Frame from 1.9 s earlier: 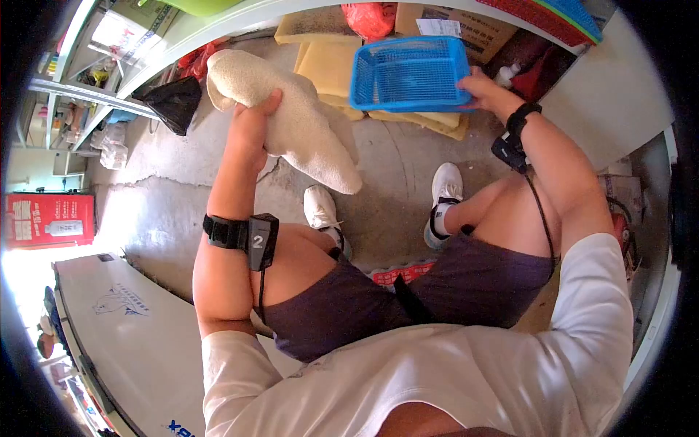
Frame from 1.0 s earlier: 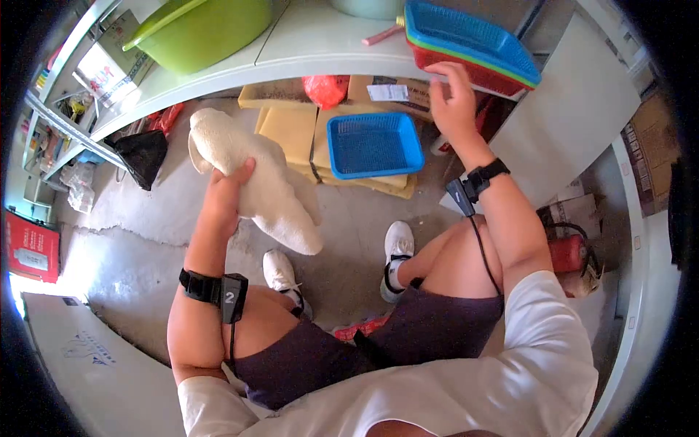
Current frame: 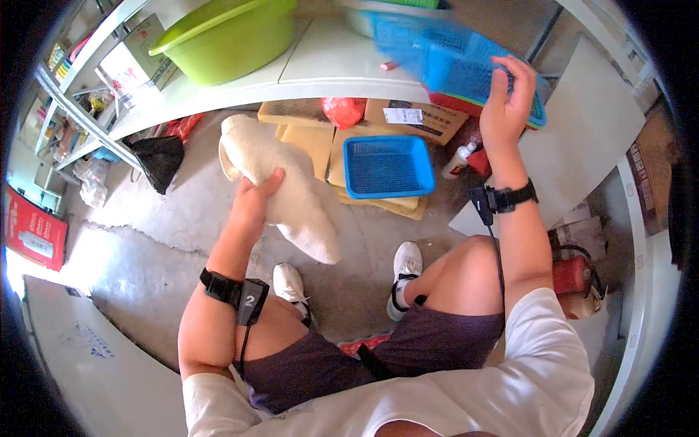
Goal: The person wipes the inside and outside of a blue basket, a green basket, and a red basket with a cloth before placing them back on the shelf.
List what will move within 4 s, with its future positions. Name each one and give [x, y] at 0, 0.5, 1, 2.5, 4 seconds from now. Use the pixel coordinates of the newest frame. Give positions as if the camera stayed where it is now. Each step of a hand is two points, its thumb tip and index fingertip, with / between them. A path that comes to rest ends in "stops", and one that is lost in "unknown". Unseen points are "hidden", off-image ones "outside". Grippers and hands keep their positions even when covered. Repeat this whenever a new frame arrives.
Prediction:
cream cloth: [281, 184] [231, 147] [288, 224] [261, 214] [259, 214]
blue plastic basket: [388, 166] [388, 166] [388, 166] [368, 172] [375, 151]
blue plastic basket: [448, 60] [350, 144] [327, 148] [279, 148] [292, 122]
blue plastic basket: [519, 101] [519, 101] [519, 101] [519, 101] [466, 188]
green plastic basket: [472, 103] [472, 103] [472, 103] hidden [458, 189]
stack of red and green baskets: [457, 105] [457, 105] [457, 105] hidden [445, 207]
left hand: [280, 170]/[281, 164] [226, 156]/[270, 147] [266, 187]/[272, 182] [236, 186]/[238, 173] [240, 190]/[240, 175]
right hand: [494, 68]/[496, 61] [399, 222]/[399, 198] [422, 131]/[419, 112] [407, 173]/[405, 172] [475, 248]/[476, 229]

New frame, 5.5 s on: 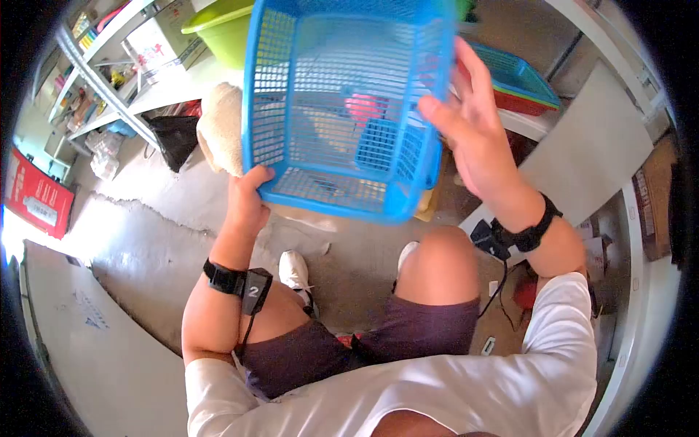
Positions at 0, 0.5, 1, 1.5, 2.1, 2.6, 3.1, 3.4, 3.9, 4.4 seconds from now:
cream cloth: [224, 131] [249, 144] [387, 230] [258, 141] [223, 144] [295, 196] [349, 223] [236, 141] [351, 226] [293, 228]
blue plastic basket: [347, 104] [357, 132] [387, 116] [378, 115] [334, 108] [334, 116] [339, 114] [328, 112] [371, 121] [350, 138]
left hand: [268, 173]/[267, 142] [271, 160]/[278, 151] [390, 193]/[387, 188] [267, 132]/[298, 119] [279, 165]/[268, 138] [266, 139]/[269, 130] [346, 176]/[338, 154] [290, 171]/[281, 143] [356, 185]/[349, 163] [301, 191]/[301, 175]
right hand: [427, 103]/[450, 47] [410, 156]/[411, 114] [426, 144]/[444, 108] [412, 145]/[434, 113] [434, 121]/[447, 104] [401, 161]/[408, 125] [403, 159]/[408, 136] [405, 155]/[407, 127] [382, 172]/[380, 154] [399, 165]/[393, 162]

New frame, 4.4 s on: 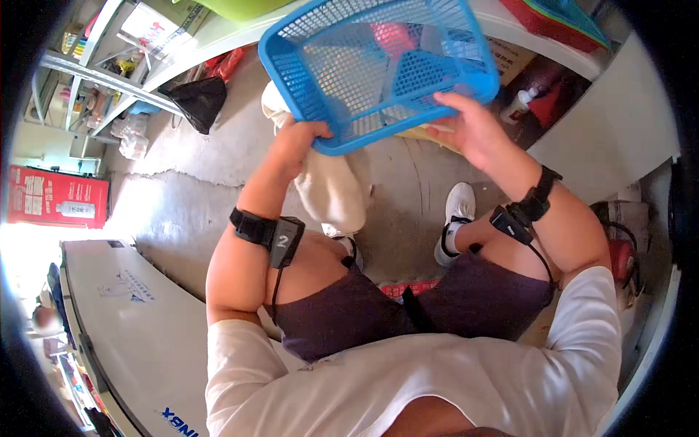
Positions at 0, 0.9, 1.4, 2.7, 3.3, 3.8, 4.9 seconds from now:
cream cloth: [322, 175] [302, 141] [308, 138] [329, 113] [328, 153] [322, 175] [259, 107]
blue plastic basket: [378, 68] [433, 73] [442, 85] stops
blue plastic basket: [568, 16] [568, 16] [568, 16] outside [442, 95] [423, 111] [399, 78]
left hand: [327, 132]/[326, 114] [304, 115]/[296, 108] [308, 112]/[303, 106] [318, 87]/[329, 86] [336, 109]/[341, 102] [322, 111]/[327, 105] [308, 113]/[303, 95]
right hand: [440, 94]/[432, 91] [475, 92]/[464, 95] [455, 85]/[450, 81] [556, 2]/[566, 0] [417, 271]/[419, 261] [494, 288]/[494, 271] [570, 92]/[582, 36]

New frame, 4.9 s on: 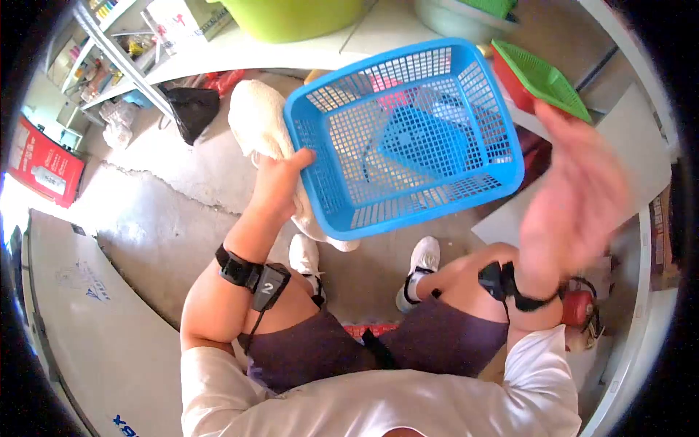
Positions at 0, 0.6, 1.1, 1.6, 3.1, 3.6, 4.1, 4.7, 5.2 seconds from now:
cream cloth: [268, 137] [254, 124] [353, 169] [297, 143] [367, 232] [252, 218] [174, 197] [275, 232] [324, 239]
blue plastic basket: [402, 138] [392, 116] [406, 76] [413, 87] [430, 154] [334, 133] [307, 194] [344, 160] [343, 154]
left hand: [313, 154]/[310, 134] [270, 122]/[284, 122] [370, 142]/[369, 138] [347, 126]/[333, 112] [369, 224]/[356, 205] [280, 206]/[251, 190] [222, 217]/[201, 195] [216, 221]/[238, 191] [277, 199]/[282, 182]
right hand: [549, 180]/[569, 140] [464, 150]/[459, 128] [435, 157]/[445, 128] [433, 163]/[431, 140] [438, 196]/[436, 174] [354, 186]/[354, 166] [396, 180]/[386, 161] [419, 179]/[411, 161] [404, 187]/[398, 169]

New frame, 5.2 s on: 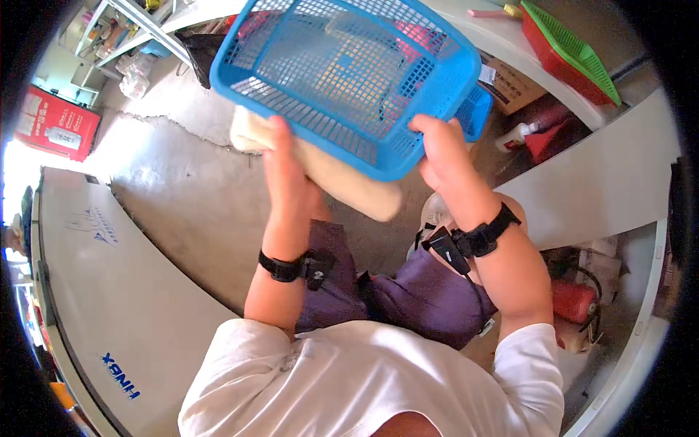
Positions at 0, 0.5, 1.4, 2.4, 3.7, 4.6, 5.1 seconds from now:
cream cloth: [322, 166] [392, 203] [221, 86] [351, 220] [367, 196] [288, 124] [174, 102]
blue plastic basket: [345, 76] [342, 84] [341, 109] [375, 85] [353, 80] [311, 105] [316, 160]
left hand: [276, 120]/[285, 107] [361, 148]/[348, 131] [296, 155]/[274, 124] [269, 174]/[300, 143] [352, 145]/[337, 125] [258, 147]/[293, 120] [225, 165]/[250, 140]
right hand: [411, 120]/[406, 102] [408, 120]/[407, 94] [425, 103]/[423, 80] [449, 100]/[441, 87] [433, 108]/[425, 97] [405, 141]/[392, 123] [419, 153]/[404, 132]

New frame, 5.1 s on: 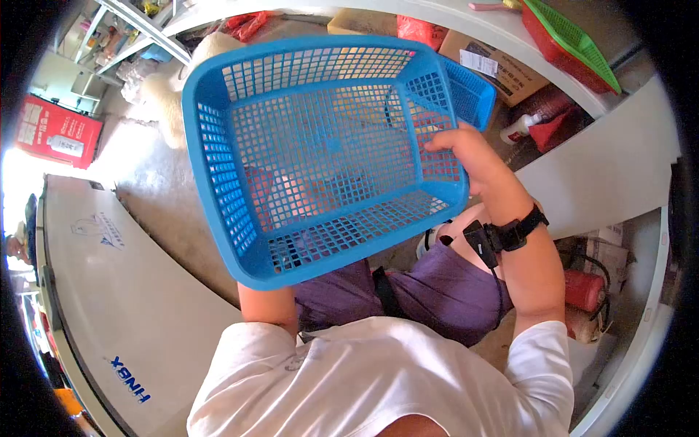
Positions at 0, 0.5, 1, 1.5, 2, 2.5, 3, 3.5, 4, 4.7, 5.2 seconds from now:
cream cloth: [180, 98] [301, 182] [306, 177] [311, 174] [318, 174] [299, 184] [302, 188] [302, 187] [305, 187] [319, 170] [266, 156]
blue plastic basket: [325, 153] [386, 118] [440, 101] [455, 85] stops
green plastic basket: [573, 44] [573, 44] [573, 44] [573, 44] [573, 44] [593, 35] [597, 32] [599, 35] [607, 32] outside [328, 110]
left hand: [233, 160]/[258, 135] [258, 145]/[280, 134] [262, 159]/[283, 151] [272, 155]/[292, 149] [280, 156]/[304, 149] [260, 167]/[283, 159] [262, 170]/[284, 161] [264, 169]/[286, 162] [265, 167]/[290, 159] [269, 154]/[300, 142] [300, 161]/[285, 139]
right hand: [429, 142]/[412, 122] [455, 118]/[445, 111] [482, 100]/[477, 106] [503, 84]/[509, 78] [566, 43]/[581, 31] [557, 41]/[564, 44] [576, 42]/[581, 46] [577, 43]/[581, 48] [589, 41]/[594, 43] [512, 49]/[521, 28] [406, 142]/[399, 99]

